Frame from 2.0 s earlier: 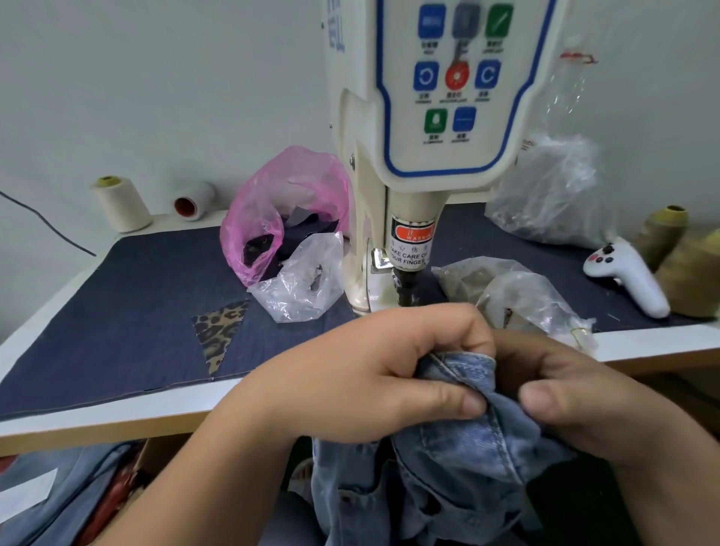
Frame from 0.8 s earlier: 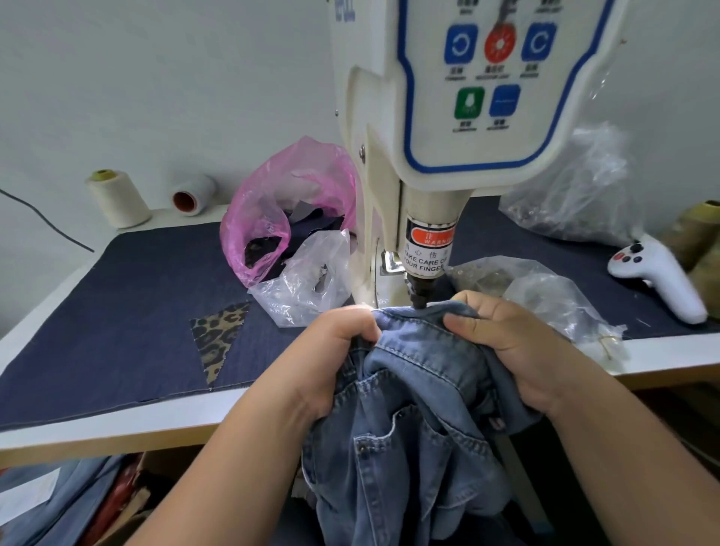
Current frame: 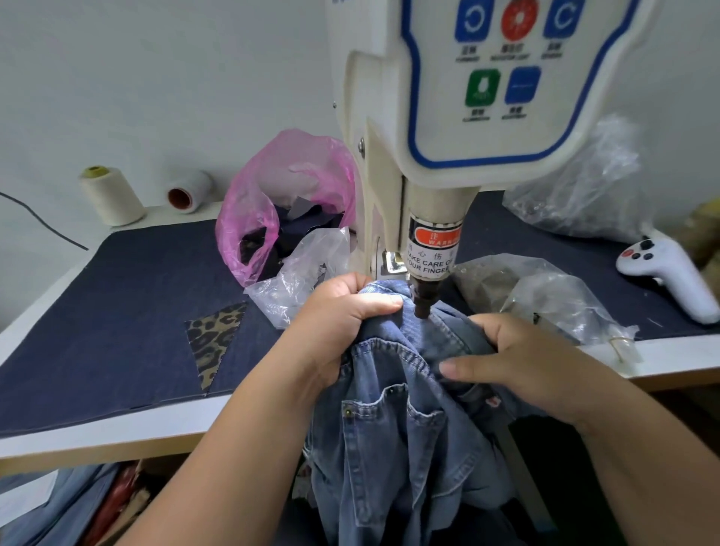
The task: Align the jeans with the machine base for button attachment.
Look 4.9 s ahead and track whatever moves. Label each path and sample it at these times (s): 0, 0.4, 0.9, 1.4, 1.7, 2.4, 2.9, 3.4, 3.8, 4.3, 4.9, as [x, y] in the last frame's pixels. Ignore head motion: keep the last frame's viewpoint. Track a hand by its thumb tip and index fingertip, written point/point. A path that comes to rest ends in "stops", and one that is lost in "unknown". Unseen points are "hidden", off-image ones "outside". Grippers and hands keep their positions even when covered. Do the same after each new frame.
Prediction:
blue denim jeans: [403, 411] [396, 407] [401, 405] [402, 392] [403, 394] [408, 404] stops
left hand: [397, 308]/[394, 299] [405, 306]/[395, 308] [379, 322]/[385, 316] [387, 311]/[398, 285] [395, 295]/[379, 287] [399, 320]/[398, 292] [396, 319]/[390, 297] [399, 320]/[391, 294] stops
right hand: [442, 382]/[430, 356] [440, 311]/[433, 296] [436, 290]/[433, 275] [430, 351]/[417, 319] [442, 315]/[429, 281] [436, 295]/[435, 277] [436, 295]/[436, 279] [437, 296]/[437, 270] [440, 299]/[437, 273] stops

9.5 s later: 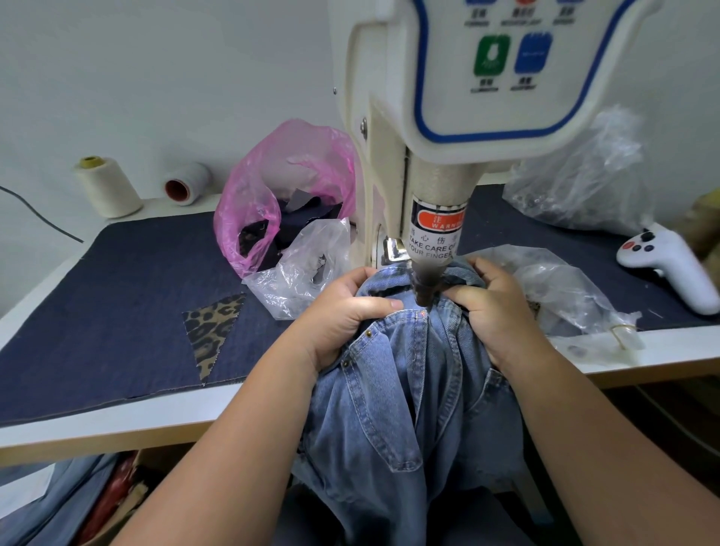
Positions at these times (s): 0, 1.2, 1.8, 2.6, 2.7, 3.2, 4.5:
blue denim jeans: [407, 399] [407, 399] [407, 398] [406, 399] [406, 399] [406, 399] [411, 426]
left hand: [400, 315]/[393, 289] [399, 314]/[394, 288] [399, 313]/[396, 286] [400, 313]/[396, 288] [400, 312]/[397, 287] [396, 313]/[395, 286] [404, 354]/[395, 328]
right hand: [438, 290]/[435, 264] [438, 290]/[435, 265] [437, 290]/[435, 265] [436, 290]/[435, 266] [436, 289]/[435, 266] [437, 289]/[435, 266] [455, 322]/[449, 295]

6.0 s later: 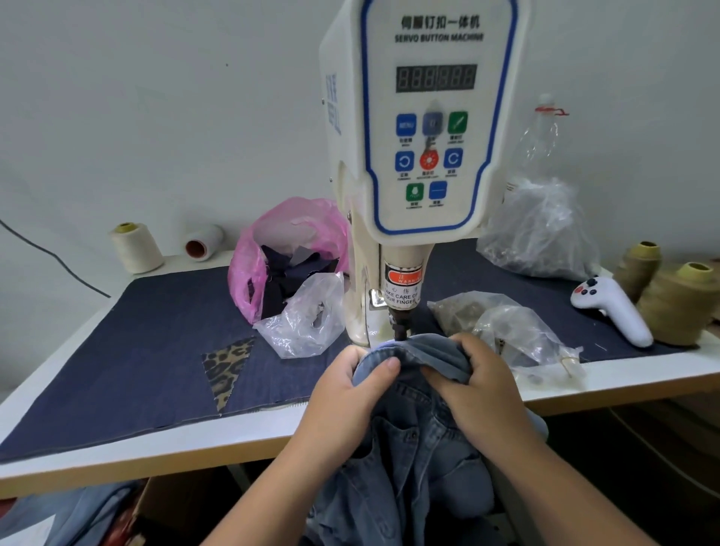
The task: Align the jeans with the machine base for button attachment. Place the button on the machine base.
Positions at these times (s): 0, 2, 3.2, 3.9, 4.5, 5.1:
blue denim jeans: [411, 445] [180, 364] [193, 357] stops
left hand: [398, 361]/[382, 380] [154, 240]/[110, 206] [317, 315]/[323, 316] [313, 313]/[319, 313] [319, 310]/[322, 311] [314, 314]/[323, 314]
right hand: [417, 363]/[432, 365] [240, 466]/[248, 404] [495, 342]/[503, 362] [520, 352]/[510, 361] [485, 343]/[498, 363] [513, 349]/[503, 354]

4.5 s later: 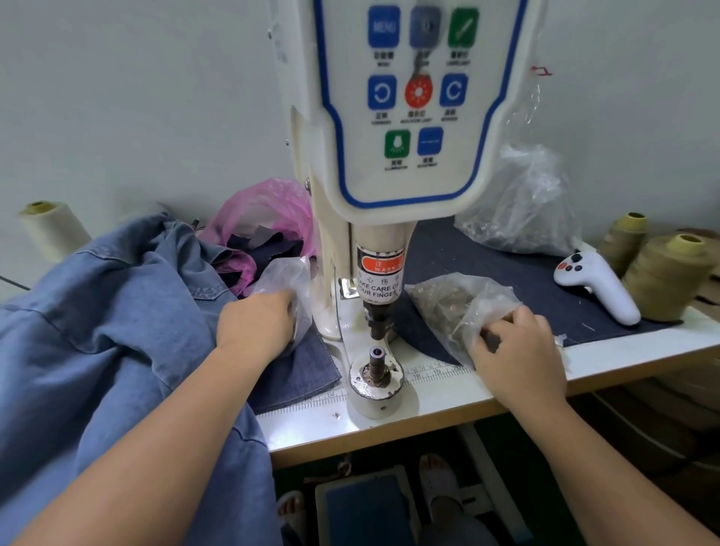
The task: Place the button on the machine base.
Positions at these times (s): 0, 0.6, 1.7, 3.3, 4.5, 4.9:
left hand: [283, 299]/[287, 300] [277, 305]/[288, 304] [284, 278]/[283, 287] [311, 317]/[316, 314] [296, 320]/[301, 323] [297, 321]/[301, 324]
right hand: [470, 329]/[484, 351] [499, 334]/[488, 340] [487, 335]/[490, 350] [488, 348]/[475, 351] [491, 349]/[494, 354] [499, 327]/[496, 341]

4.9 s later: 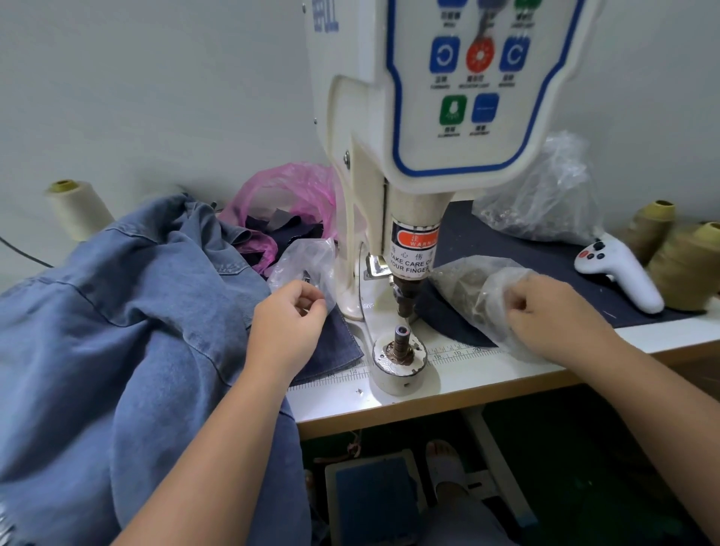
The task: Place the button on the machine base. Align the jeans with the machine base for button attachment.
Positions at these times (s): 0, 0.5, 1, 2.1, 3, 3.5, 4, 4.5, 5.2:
blue denim jeans: [148, 355] [148, 355] [148, 355] [148, 355] [176, 386] [176, 373] [261, 430] [356, 473] [364, 502]
small metal button: hidden [464, 314] [408, 319] [404, 316] hidden hidden hidden hidden hidden
left hand: [320, 300]/[325, 303] [320, 300]/[325, 303] [321, 303]/[327, 305] [325, 303]/[329, 308] [227, 248]/[217, 229] [183, 270]/[115, 245] [269, 489]/[255, 320] [318, 420]/[349, 383] [298, 457]/[349, 397]
right hand: [520, 310]/[517, 324] [467, 313]/[481, 301] [396, 327]/[414, 316] [414, 329]/[429, 317] [408, 356]/[415, 357] [338, 390]/[347, 392] [288, 354]/[306, 273] [392, 486]/[427, 327] [429, 414]/[401, 377]

